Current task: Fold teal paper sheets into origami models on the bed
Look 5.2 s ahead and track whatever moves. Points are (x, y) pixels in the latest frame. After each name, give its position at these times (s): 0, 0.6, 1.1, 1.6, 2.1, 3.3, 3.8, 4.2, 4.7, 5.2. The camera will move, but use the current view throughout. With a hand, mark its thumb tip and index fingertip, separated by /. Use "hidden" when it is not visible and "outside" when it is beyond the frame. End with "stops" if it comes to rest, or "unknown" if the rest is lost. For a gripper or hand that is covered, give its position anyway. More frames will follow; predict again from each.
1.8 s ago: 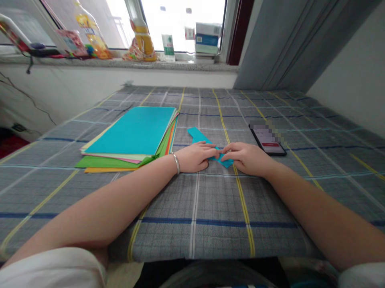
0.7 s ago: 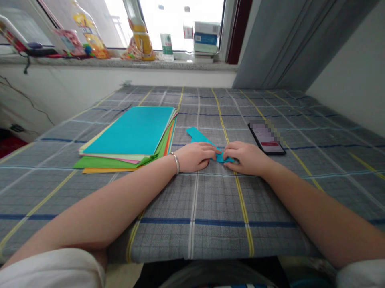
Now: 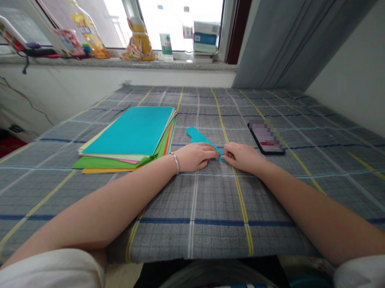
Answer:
folded teal origami paper: (207, 142) (206, 143) (205, 142) (205, 141) (205, 141) (205, 141) (207, 146) (207, 147) (205, 146) (202, 132)
left hand: (209, 160)/(218, 162) (211, 163)/(220, 163) (214, 166)/(222, 162) (215, 165)/(223, 163) (211, 165)/(222, 163) (212, 164)/(219, 164) (208, 153)/(216, 152) (205, 146)/(202, 134) (201, 140)/(188, 118) (206, 135)/(205, 126)
right hand: (223, 157)/(228, 159) (233, 154)/(229, 154) (232, 160)/(225, 164) (233, 158)/(225, 164) (237, 157)/(228, 164) (237, 157)/(227, 164) (228, 154)/(229, 157) (222, 158)/(225, 155) (223, 158)/(230, 158) (229, 150)/(232, 150)

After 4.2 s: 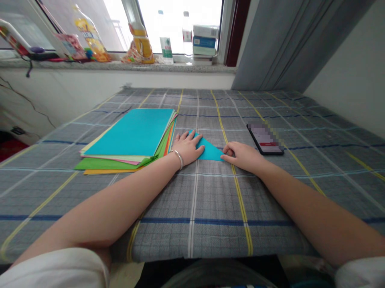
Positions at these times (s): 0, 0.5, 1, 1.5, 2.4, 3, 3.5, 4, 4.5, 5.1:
folded teal origami paper: (207, 148) (205, 147) (202, 133) (216, 167) (211, 152) stops
left hand: (204, 147)/(202, 135) (201, 141)/(188, 120) (205, 136)/(205, 127) (209, 164)/(226, 160) (220, 166)/(218, 146) (218, 161)/(217, 146) (217, 154)/(219, 145) (213, 151)/(219, 142) (212, 149)/(218, 143) (214, 152)/(219, 151)
right hand: (221, 158)/(225, 156) (223, 158)/(230, 158) (228, 151)/(232, 150) (230, 149)/(227, 148) (227, 150)/(218, 142) (225, 166)/(216, 149) (226, 157)/(217, 153) (225, 162)/(217, 157) (226, 167)/(221, 158) (225, 169)/(219, 161)

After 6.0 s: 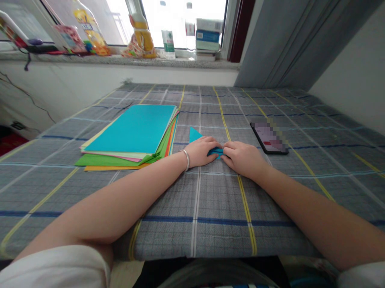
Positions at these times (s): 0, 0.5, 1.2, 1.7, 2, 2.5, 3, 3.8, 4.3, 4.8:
folded teal origami paper: (212, 150) (213, 150) (215, 149) (215, 149) (215, 150) (213, 149) (212, 147) (215, 148) (213, 132) (221, 138)
left hand: (217, 156)/(221, 148) (219, 157)/(221, 148) (222, 155)/(222, 149) (222, 158)/(223, 149) (220, 157)/(225, 150) (216, 157)/(228, 157) (218, 156)/(221, 159) (217, 151)/(221, 146) (216, 141)/(206, 114) (212, 145)/(222, 136)
right hand: (223, 156)/(223, 155) (224, 153)/(224, 147) (229, 152)/(227, 145) (225, 155)/(224, 139) (231, 156)/(227, 136) (235, 155)/(226, 142) (228, 155)/(227, 150) (222, 158)/(228, 156) (232, 147)/(238, 148) (229, 154)/(225, 157)

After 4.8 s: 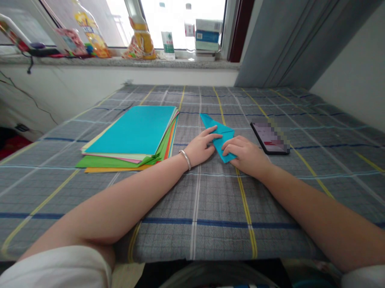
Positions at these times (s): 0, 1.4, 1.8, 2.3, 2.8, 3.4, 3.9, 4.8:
left hand: (212, 146)/(222, 137) (217, 167)/(224, 145) (217, 166)/(224, 146) (217, 167)/(225, 145) (218, 162)/(223, 141) (217, 166)/(224, 146) (216, 163)/(223, 148) (221, 160)/(223, 147)
right hand: (229, 155)/(225, 158) (235, 157)/(230, 160) (230, 163)/(222, 167) (236, 154)/(232, 158) (229, 164)/(225, 159) (221, 161)/(222, 161) (219, 160)/(221, 159) (223, 159)/(224, 155)

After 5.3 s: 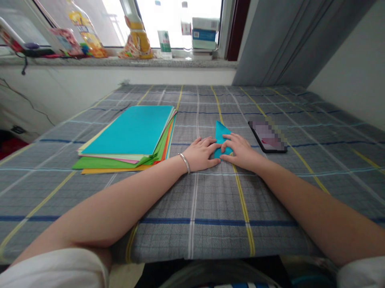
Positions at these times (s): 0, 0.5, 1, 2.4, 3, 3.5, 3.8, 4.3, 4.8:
folded teal origami paper: (223, 140) (223, 140) (223, 140) (223, 142) (223, 142) (223, 142) (225, 140) (223, 134) (240, 128)
left hand: (220, 161)/(221, 147) (219, 163)/(221, 146) (218, 162)/(222, 148) (214, 161)/(219, 166) (208, 158)/(211, 168) (215, 151)/(216, 142) (219, 151)/(217, 143) (217, 134)/(214, 135) (222, 139)/(222, 138)
right hand: (221, 156)/(223, 153) (223, 155)/(222, 151) (223, 158)/(224, 148) (223, 156)/(223, 144) (224, 156)/(224, 144) (226, 151)/(227, 136) (229, 146)/(229, 129) (228, 139)/(229, 124) (223, 140)/(240, 116)

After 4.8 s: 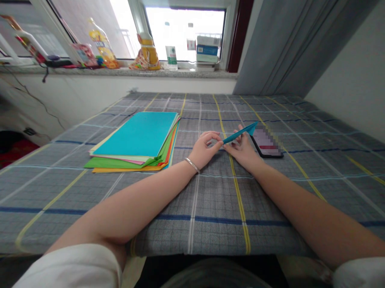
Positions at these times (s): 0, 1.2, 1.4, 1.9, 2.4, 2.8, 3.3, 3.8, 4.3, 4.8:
folded teal origami paper: (239, 134) (231, 137) (228, 137) (221, 141) (221, 144) (219, 151) (219, 152) stops
left hand: (222, 143)/(222, 142) (218, 140)/(220, 129) (212, 140)/(214, 125) (209, 136)/(215, 132) (207, 141)/(215, 135) (203, 147)/(210, 139) (203, 150)/(212, 141) (205, 150)/(212, 143) (219, 161)/(219, 142) (217, 166)/(217, 144)
right hand: (223, 145)/(239, 123) (230, 141)/(231, 129) (231, 140)/(227, 135) (229, 143)/(223, 136) (235, 144)/(235, 143) (238, 151)/(235, 150) (236, 154)/(230, 155) (227, 158)/(211, 145) (225, 156)/(212, 146) (228, 161)/(214, 150)

